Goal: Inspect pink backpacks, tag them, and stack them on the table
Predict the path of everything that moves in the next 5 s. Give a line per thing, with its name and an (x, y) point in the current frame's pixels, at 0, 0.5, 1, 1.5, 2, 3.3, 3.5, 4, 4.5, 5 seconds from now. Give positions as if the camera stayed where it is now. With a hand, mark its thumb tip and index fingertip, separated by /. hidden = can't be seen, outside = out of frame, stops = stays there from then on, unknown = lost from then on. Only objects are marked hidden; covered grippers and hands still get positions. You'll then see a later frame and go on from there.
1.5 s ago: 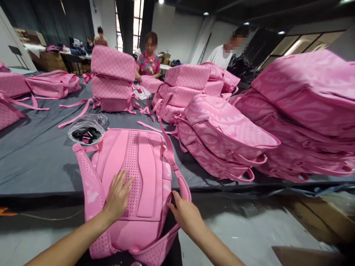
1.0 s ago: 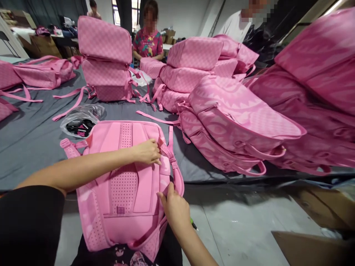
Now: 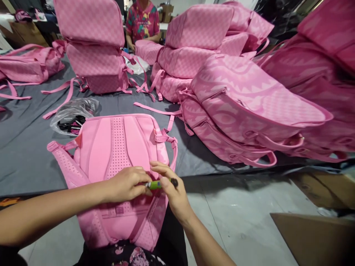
pink patterned backpack: (121, 177) (123, 176) (124, 171) (122, 172) (122, 177) (144, 221) (146, 220) (156, 221) (155, 213) (148, 201)
green pen-shaped tool with black ends: (161, 184) (180, 168) (169, 164) (167, 164) (167, 163) (161, 180) (159, 191) (169, 210) (170, 202) (160, 174)
left hand: (150, 189)/(153, 192) (153, 162)/(156, 147) (151, 160)/(146, 157) (151, 160)/(145, 157) (149, 161)/(146, 156) (135, 157)/(142, 150) (140, 157)/(147, 134) (141, 172)/(162, 143) (144, 163)/(153, 137) (144, 160)/(151, 137)
right hand: (155, 182)/(148, 174) (168, 160)/(166, 158) (157, 158)/(157, 158) (155, 159)/(155, 159) (154, 159)/(154, 159) (149, 172)/(142, 164) (148, 181)/(140, 175) (156, 192)/(149, 189) (155, 196)/(154, 177) (149, 178)/(148, 175)

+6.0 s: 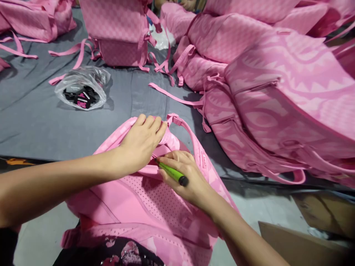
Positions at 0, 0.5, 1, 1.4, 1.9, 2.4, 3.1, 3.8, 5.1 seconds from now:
pink patterned backpack: (147, 191) (158, 190) (156, 190) (153, 190) (149, 192) (151, 192) (163, 220) (157, 212) (132, 180)
green pen-shaped tool with black ends: (172, 172) (174, 171) (172, 170) (167, 168) (167, 168) (162, 165) (149, 187) (143, 179) (123, 159)
left hand: (154, 147)/(166, 124) (152, 144)/(165, 123) (151, 143)/(166, 123) (151, 141)/(166, 123) (151, 144)/(165, 123) (148, 147)/(164, 123) (114, 163)/(137, 119) (105, 149)/(133, 119) (108, 144)/(132, 117)
right hand: (162, 170)/(157, 165) (163, 168)/(158, 162) (159, 166)/(152, 161) (157, 165)/(153, 160) (158, 165)/(154, 159) (157, 165)/(150, 162) (141, 184)/(134, 180) (136, 179)/(127, 176) (115, 158)/(109, 151)

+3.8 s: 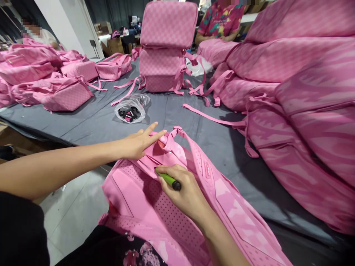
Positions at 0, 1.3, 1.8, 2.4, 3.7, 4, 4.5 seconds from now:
pink patterned backpack: (177, 205) (159, 176) (157, 173) (151, 173) (153, 160) (151, 163) (153, 168)
green pen-shaped tool with black ends: (169, 179) (154, 160) (156, 161) (153, 160) (159, 154) (160, 155) (198, 146)
black and pink tag: hidden hidden hidden hidden hidden (129, 129) (137, 114)
left hand: (141, 151)/(166, 131) (143, 149)/(165, 130) (144, 148)/(165, 130) (145, 149)/(163, 131) (132, 127)/(126, 124) (132, 134)/(126, 128) (133, 116)/(132, 119)
right hand: (163, 177)/(155, 172) (148, 159)/(144, 152) (148, 158)/(146, 152) (147, 157)/(146, 152) (151, 153)/(148, 153) (153, 152)/(150, 151) (178, 134)/(177, 134)

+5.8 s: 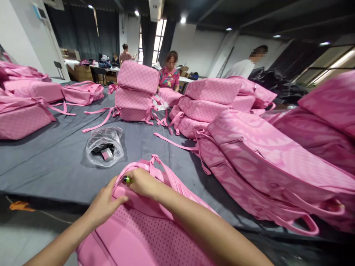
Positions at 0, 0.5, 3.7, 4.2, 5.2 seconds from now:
pink patterned backpack: (144, 222) (145, 221) (154, 56) stops
pink patterned backpack: (275, 155) (275, 155) (271, 153) (255, 153) (164, 208)
green pen-shaped tool with black ends: (127, 180) (130, 179) hidden hidden (169, 219)
right hand: (131, 184)/(125, 185) (126, 185)/(125, 187) (252, 160)/(260, 159) (318, 151)/(309, 150) (182, 222)/(174, 216)

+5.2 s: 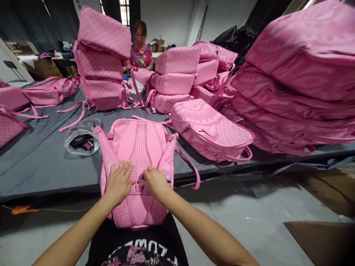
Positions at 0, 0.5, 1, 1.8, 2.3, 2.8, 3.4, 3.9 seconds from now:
pink patterned backpack: (139, 171) (140, 175) (137, 179) (138, 174) (135, 171) (132, 171) (129, 166) (128, 166)
green pen-shaped tool with black ends: (144, 177) (175, 172) (171, 165) (169, 169) (188, 162) (172, 166) (174, 159) (174, 156)
right hand: (153, 176)/(147, 175) (165, 172)/(172, 171) (169, 166)/(173, 163) (164, 167)/(168, 163) (200, 149)/(180, 151) (162, 160)/(164, 158) (164, 153)/(164, 159) (164, 151)/(164, 160)

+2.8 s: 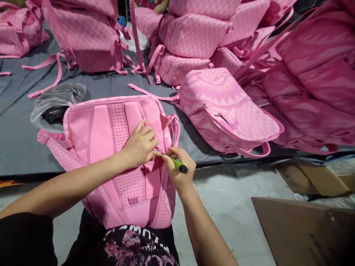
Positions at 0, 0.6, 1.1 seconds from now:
pink patterned backpack: (123, 161) (119, 156) (118, 155)
green pen-shaped tool with black ends: (176, 163) (181, 153) (181, 149)
right hand: (165, 154)/(167, 149) (168, 143)/(166, 151) (168, 140)/(166, 151)

